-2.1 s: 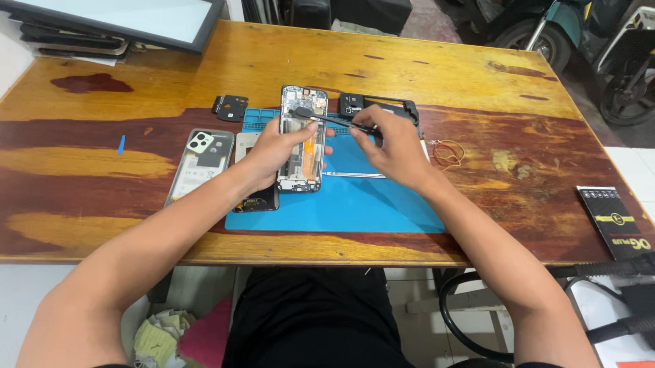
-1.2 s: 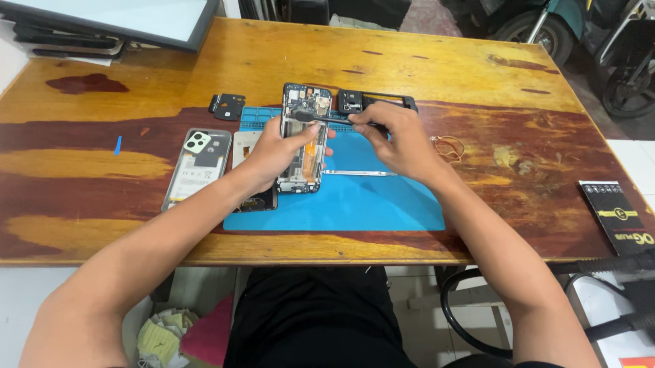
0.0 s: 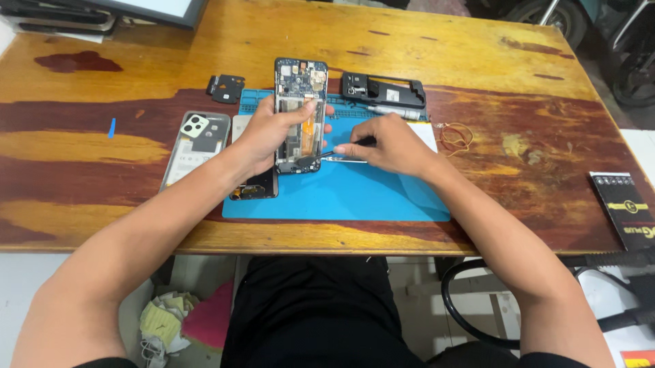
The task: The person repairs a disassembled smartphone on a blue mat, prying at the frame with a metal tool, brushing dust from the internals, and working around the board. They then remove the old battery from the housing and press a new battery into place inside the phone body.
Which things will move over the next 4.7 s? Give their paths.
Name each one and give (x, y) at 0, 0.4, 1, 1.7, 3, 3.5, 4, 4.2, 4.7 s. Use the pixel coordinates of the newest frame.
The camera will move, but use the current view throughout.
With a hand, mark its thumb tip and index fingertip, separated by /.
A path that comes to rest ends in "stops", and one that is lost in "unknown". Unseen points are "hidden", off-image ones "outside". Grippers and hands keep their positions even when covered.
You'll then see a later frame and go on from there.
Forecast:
smartphone frame with circuit board: (300, 116) (309, 117) (276, 131) (271, 140) (206, 160) (210, 173) (193, 170) (171, 166) (48, 78)
black cleaning brush: (336, 152) (339, 152) (319, 167) (321, 176) (275, 145) (270, 149) (276, 141) (264, 150) (174, 250)
left hand: (314, 102)/(321, 101) (321, 106)/(327, 107) (287, 120)/(296, 124) (283, 127)/(293, 127) (217, 148)/(238, 139) (224, 158)/(244, 150) (195, 139)/(225, 139) (169, 132)/(200, 128) outside/(65, 19)
right hand: (341, 156)/(356, 153) (344, 154)/(357, 144) (326, 170)/(344, 159) (325, 179)/(351, 171) (287, 147)/(317, 160) (281, 152)/(306, 157) (288, 142)/(306, 147) (276, 151)/(297, 156) (204, 251)/(222, 220)

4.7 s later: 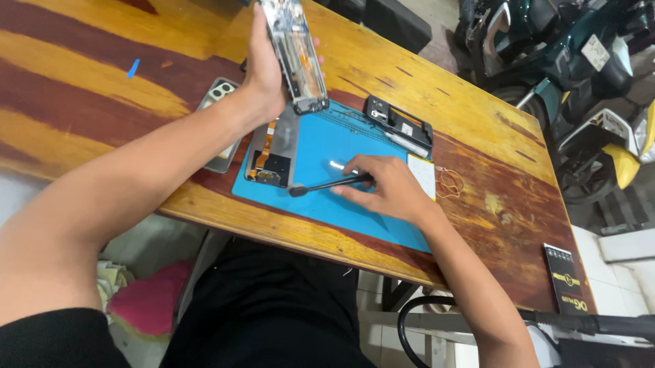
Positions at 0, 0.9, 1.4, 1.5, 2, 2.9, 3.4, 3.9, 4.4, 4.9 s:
smartphone frame with circuit board: (293, 49) (295, 42) (294, 40) (296, 41) (296, 42) (284, 32) (277, 18) (286, 19) (286, 0) outside
black cleaning brush: (333, 184) (374, 162) stops
phone display panel with flex cable: (275, 145) (274, 146) (274, 144) (274, 144) (280, 144) (278, 141) (274, 142) (272, 131) (299, 111) (274, 71)
left hand: outside/(317, 19) outside/(305, 11) outside/(325, 13) outside/(332, 10) outside/(324, 9) outside outside outside outside outside
right hand: (340, 193)/(351, 177) (249, 184)/(267, 148) (262, 170)/(297, 142) (260, 169)/(298, 141) (277, 186)/(302, 135) (290, 182)/(292, 141) (286, 150)/(301, 137) (305, 150)/(306, 140) (372, 141)/(359, 113) (358, 98)/(358, 77)

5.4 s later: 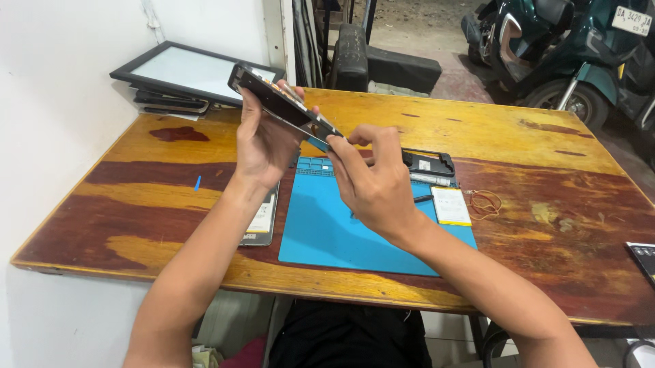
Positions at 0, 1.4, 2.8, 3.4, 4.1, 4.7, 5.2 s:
smartphone frame with circuit board: (287, 105) (294, 112) (326, 124) (339, 136) (333, 139) (318, 120) (317, 119)
phone display panel with flex cable: (302, 132) (307, 132) (343, 161) (354, 182) (340, 184) (343, 165) (337, 158)
left hand: (243, 91)/(268, 84) (239, 97)/(278, 93) (303, 105)/(330, 94) (319, 118)/(348, 116) (310, 117)/(345, 124) (302, 111)/(320, 101) (290, 106)/(311, 93)
right hand: (330, 151)/(330, 134) (329, 154)/(336, 149) (350, 144)/(340, 131) (350, 157)/(347, 148) (346, 149)/(343, 139) (333, 160)/(352, 124) (331, 157)/(348, 124)

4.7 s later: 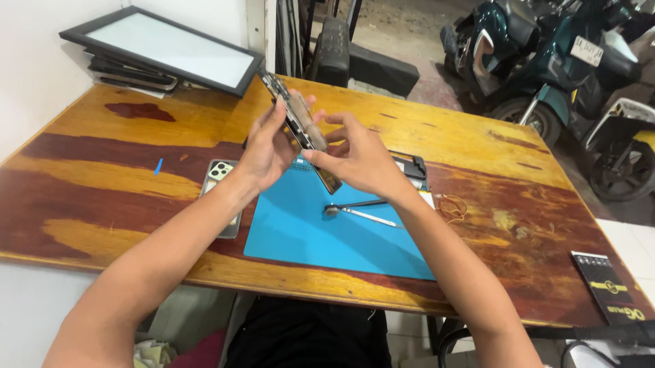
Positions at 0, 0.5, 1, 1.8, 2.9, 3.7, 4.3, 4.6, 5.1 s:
smartphone frame with circuit board: (293, 112) (292, 111) (290, 113) (297, 125) (292, 131) (292, 135) (294, 142) (295, 142) (304, 152)
left hand: (275, 100)/(296, 92) (262, 93)/(287, 82) (254, 86)/(278, 78) (248, 86)/(276, 74) (254, 84)/(280, 85) (250, 90)/(279, 94) (251, 99)/(280, 102) (252, 101)/(282, 106) (273, 115)/(296, 119)
right hand: (307, 158)/(329, 120) (305, 154)/(325, 119) (301, 153)/(317, 125) (301, 174)/(317, 130) (300, 184)/(287, 119) (300, 191)/(285, 120) (303, 195)/(290, 127) (303, 197)/(290, 126) (306, 206)/(301, 134)

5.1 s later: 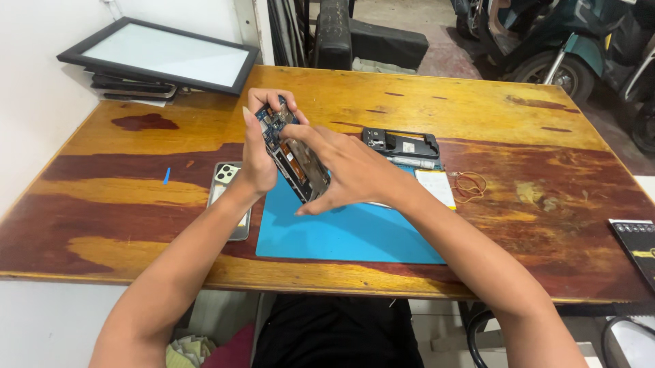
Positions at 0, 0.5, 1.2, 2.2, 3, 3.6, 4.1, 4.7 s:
smartphone frame with circuit board: (292, 151) (309, 170) (294, 155) (290, 133) (307, 116) (315, 123) (308, 113) (304, 141)
phone display panel with flex cable: hidden hidden hidden hidden hidden hidden (307, 121) (304, 141)
left hand: (245, 112)/(278, 112) (275, 121)/(299, 127) (243, 107)/(273, 114) (236, 95)/(270, 90) (283, 103)/(273, 86) (300, 124)/(290, 97) (281, 108)/(276, 95) (266, 126)/(311, 118)
right hand: (302, 214)/(285, 131) (298, 207)/(292, 143) (289, 203)/(283, 133) (305, 182)/(281, 123) (336, 150)/(338, 72) (352, 145)/(349, 128) (331, 134)/(341, 136) (330, 147)/(318, 166)

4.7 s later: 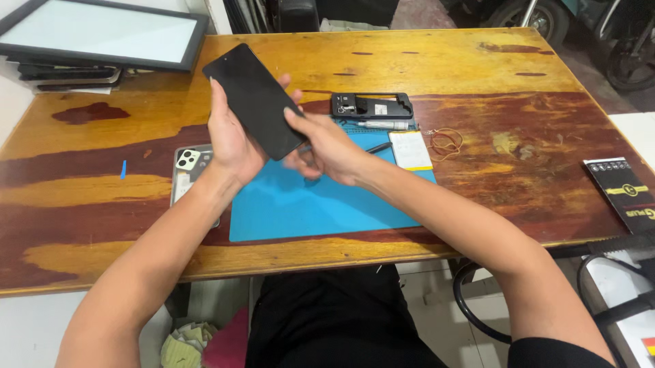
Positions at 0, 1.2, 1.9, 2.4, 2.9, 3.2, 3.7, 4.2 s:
smartphone frame with circuit board: (256, 101) (275, 113) (285, 112) (253, 104) (262, 114) (275, 127) (280, 141) (284, 143)
black cleaning brush: (376, 149) (376, 149) (376, 149) (335, 157) (321, 85) (307, 99) (308, 115) (318, 118)
phone display panel with flex cable: (256, 101) hidden hidden (253, 104) (262, 114) (275, 127) (280, 141) (284, 143)
left hand: (206, 86)/(260, 72) (308, 135)/(310, 88) (308, 133)/(309, 89) (230, 65)/(275, 92) (236, 74)/(281, 91) (252, 88)/(296, 106) (270, 101)/(307, 119) (273, 106)/(309, 124)
right hand: (287, 104)/(277, 130) (333, 111)/(330, 121) (323, 104)/(317, 131) (352, 160)/(348, 151) (337, 106)/(340, 89) (321, 109)/(317, 102) (313, 119)/(318, 128) (321, 122)/(328, 131)

